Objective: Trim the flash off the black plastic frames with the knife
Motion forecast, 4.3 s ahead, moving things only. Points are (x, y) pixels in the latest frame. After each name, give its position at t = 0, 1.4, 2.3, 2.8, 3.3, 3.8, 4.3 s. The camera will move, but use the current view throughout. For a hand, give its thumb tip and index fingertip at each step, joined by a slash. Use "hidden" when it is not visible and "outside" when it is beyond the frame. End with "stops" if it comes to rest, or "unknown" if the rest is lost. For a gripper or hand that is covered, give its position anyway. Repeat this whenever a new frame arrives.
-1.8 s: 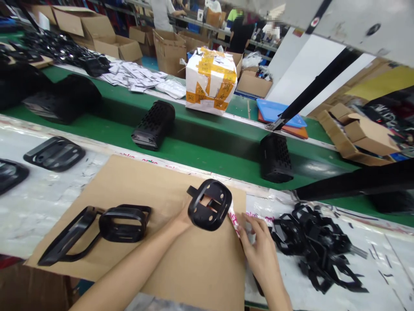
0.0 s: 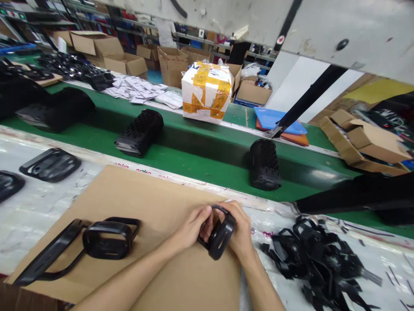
black plastic frame with handle: (218, 231) (235, 239) (162, 213) outside outside outside outside
black plastic frame with handle: (110, 238) (110, 238) (110, 238) (110, 238) (110, 238) (138, 229) (186, 211)
left hand: (211, 203)/(212, 223) (214, 213)/(217, 217) (137, 210)/(147, 207) outside outside (137, 236)/(134, 236) (185, 196)/(202, 191)
right hand: (220, 211)/(216, 206) (217, 212)/(216, 221) (213, 220)/(206, 217) unknown

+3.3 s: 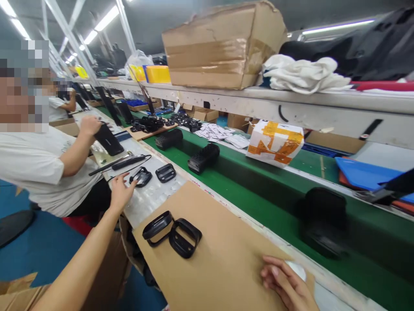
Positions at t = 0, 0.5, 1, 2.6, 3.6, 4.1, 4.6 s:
black plastic frame with handle: (140, 178) (160, 179) stops
black plastic frame with handle: (185, 238) (205, 238) (248, 243) (258, 236) (271, 254) (278, 258) (280, 260)
left hand: (138, 179)/(131, 174) (208, 242)/(206, 241) (253, 226)/(267, 230) (258, 224)/(262, 228) (269, 232)/(267, 235) (272, 226)/(269, 242) (273, 227)/(272, 241)
right hand: (275, 263)/(263, 259) (276, 264)/(264, 259) outside (267, 261)/(259, 253) (281, 267)/(298, 242) (277, 261)/(292, 239) (279, 262)/(293, 239)

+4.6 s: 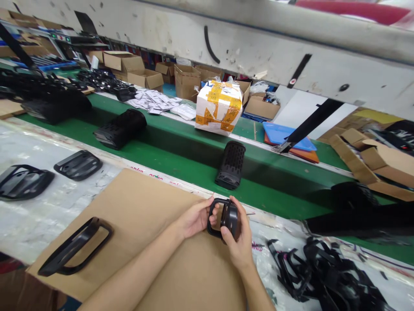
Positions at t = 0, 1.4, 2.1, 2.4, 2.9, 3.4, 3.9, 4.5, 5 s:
black plastic frame with handle: (224, 219) (240, 215) (225, 220) (220, 219) (210, 217) (212, 218) (216, 223) (216, 220) (218, 224)
hammer with tape-wrapped head: (251, 273) (251, 273) (251, 273) (251, 273) (251, 273) (251, 273) (250, 272) (249, 280) (225, 277)
left hand: (217, 195)/(217, 207) (223, 208)/(223, 220) (223, 219)/(217, 222) (214, 210)/(214, 215) (203, 208)/(211, 204) (200, 209)/(211, 203) (202, 216)/(212, 205) stops
right hand: (223, 224)/(233, 199) (244, 218)/(251, 200) (218, 228)/(237, 204) (212, 229)/(229, 203) (253, 240)/(251, 237) (263, 238)/(263, 241) (244, 261)/(242, 246) (255, 270)/(242, 256) (223, 263)/(220, 255)

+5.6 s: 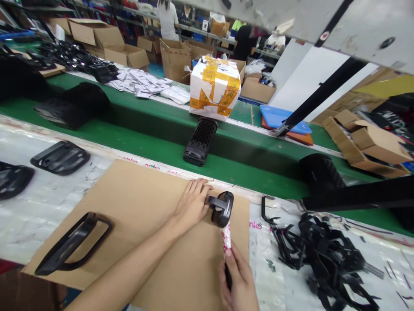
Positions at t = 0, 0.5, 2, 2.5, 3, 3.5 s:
black plastic frame with handle: (221, 208) (221, 206) (205, 208) (222, 207) (224, 207) (225, 206)
hammer with tape-wrapped head: (228, 257) (244, 257) (246, 250) (236, 266) (257, 263) (248, 259)
left hand: (204, 198)/(213, 190) (204, 199)/(213, 189) (194, 186)/(204, 197) (205, 203)/(212, 193) (209, 199)/(213, 192) (209, 199)/(212, 191)
right hand: (227, 247)/(221, 241) (239, 248)/(231, 235) (236, 239)/(232, 232) (230, 246)/(224, 255) (255, 255)/(248, 248) (242, 247)/(238, 245)

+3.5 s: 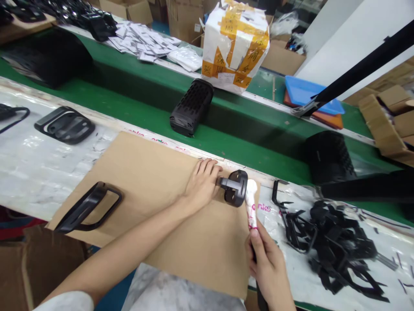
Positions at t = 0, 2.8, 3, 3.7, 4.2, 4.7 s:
black plastic frame with handle: (234, 187) (237, 184) (248, 192) (232, 190) stops
hammer with tape-wrapped head: (254, 238) (259, 221) (260, 222) (261, 229) (261, 237) (262, 241)
left hand: (217, 178)/(221, 171) (224, 177)/(219, 196) (218, 185)/(223, 184) (215, 182)/(224, 172) stops
right hand: (251, 227)/(244, 224) (241, 205)/(241, 204) (249, 200)/(248, 205) (257, 197)/(255, 197) (257, 227)/(252, 235) (256, 239)/(254, 232)

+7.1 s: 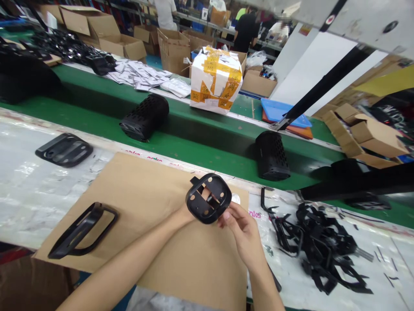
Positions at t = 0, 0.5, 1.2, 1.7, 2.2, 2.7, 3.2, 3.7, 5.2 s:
black plastic frame with handle: (208, 198) (218, 224) (221, 225) (221, 225) (220, 224) (222, 224) (226, 227) (244, 207) (215, 217)
left hand: (218, 205)/(218, 193) (223, 204)/(221, 205) (222, 202)/(226, 203) (224, 204)/(227, 205) (222, 205)/(228, 204) (221, 205)/(226, 205) (225, 208)/(229, 209) (229, 214)/(230, 207) (217, 186)/(209, 205)
right hand: (224, 210)/(218, 203) (224, 213)/(222, 204) (228, 216)/(224, 206) (228, 217)/(223, 207) (226, 217)/(223, 208) (226, 220)/(224, 209) (230, 217)/(225, 211) (232, 207)/(221, 203) (229, 204)/(225, 196)

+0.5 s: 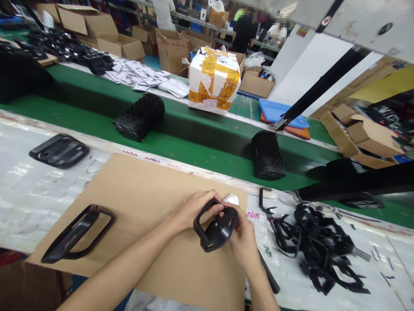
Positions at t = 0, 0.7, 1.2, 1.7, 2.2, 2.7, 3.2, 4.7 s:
black plastic frame with handle: (216, 225) (219, 226) (220, 227) (219, 226) (220, 226) (224, 229) (242, 209) (213, 218)
left hand: (221, 205)/(220, 206) (220, 203)/(224, 205) (222, 206)/(225, 206) (220, 206)/(227, 205) (220, 206)/(224, 206) (224, 209)/(227, 210) (227, 215)/(228, 209) (215, 187)/(208, 206)
right hand: (222, 215)/(220, 205) (227, 217)/(222, 207) (226, 218)/(221, 208) (224, 219)/(222, 209) (225, 221)/(223, 210) (228, 218)/(224, 212) (230, 209)/(220, 204) (227, 205)/(224, 197)

